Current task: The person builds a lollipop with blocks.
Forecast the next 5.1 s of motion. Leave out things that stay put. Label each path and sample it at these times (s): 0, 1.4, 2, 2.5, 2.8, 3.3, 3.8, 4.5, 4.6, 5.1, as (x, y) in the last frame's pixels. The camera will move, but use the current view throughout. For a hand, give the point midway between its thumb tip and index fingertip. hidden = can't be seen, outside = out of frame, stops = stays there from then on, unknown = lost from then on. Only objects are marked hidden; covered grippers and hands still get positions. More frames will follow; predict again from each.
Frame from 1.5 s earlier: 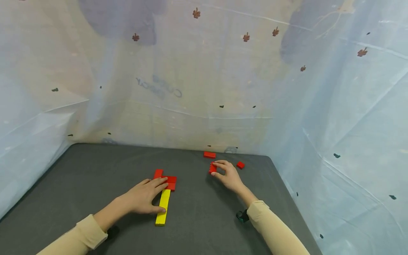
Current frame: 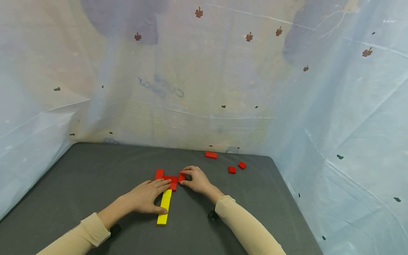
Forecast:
small red square block: (232, 170) (232, 170) (232, 170) (232, 170) (231, 169) (231, 170) (225, 168) (200, 163) (196, 164) (182, 165)
right hand: (177, 178) (177, 179) (203, 167) (227, 167) (229, 169) (230, 170) (223, 168) (198, 164) (195, 164) (180, 166)

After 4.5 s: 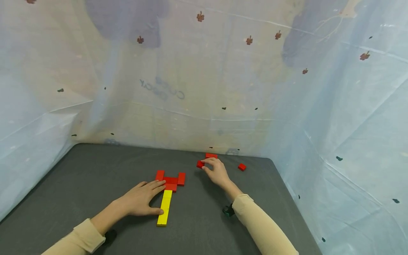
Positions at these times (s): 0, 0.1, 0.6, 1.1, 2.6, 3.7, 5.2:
small red square block: (200, 164) (197, 164) (183, 166) (172, 170) (167, 174) stops
right hand: (199, 165) (195, 165) (181, 167) (170, 170) (166, 173) (218, 160) (241, 167)

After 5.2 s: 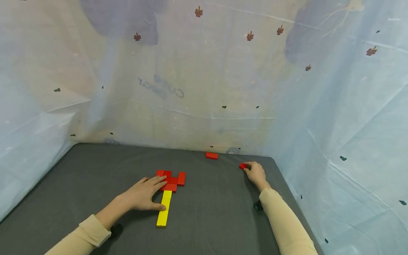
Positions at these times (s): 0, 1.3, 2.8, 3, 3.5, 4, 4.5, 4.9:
small red square block: (243, 166) (205, 166) (175, 172) stops
right hand: (242, 166) (203, 168) (173, 172) (173, 173) (173, 175) (173, 174) (187, 164) (203, 159)

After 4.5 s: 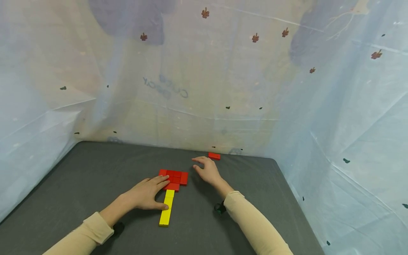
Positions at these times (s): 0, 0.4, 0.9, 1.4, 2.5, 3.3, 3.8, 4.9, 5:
red rectangular block: (214, 156) (214, 156) (214, 156) (214, 156) (213, 162) (197, 163) (185, 165) (175, 168) (175, 168)
right hand: (190, 163) (206, 159) (214, 158) (214, 156) (213, 163) (197, 165) (186, 166) (175, 169) (176, 168)

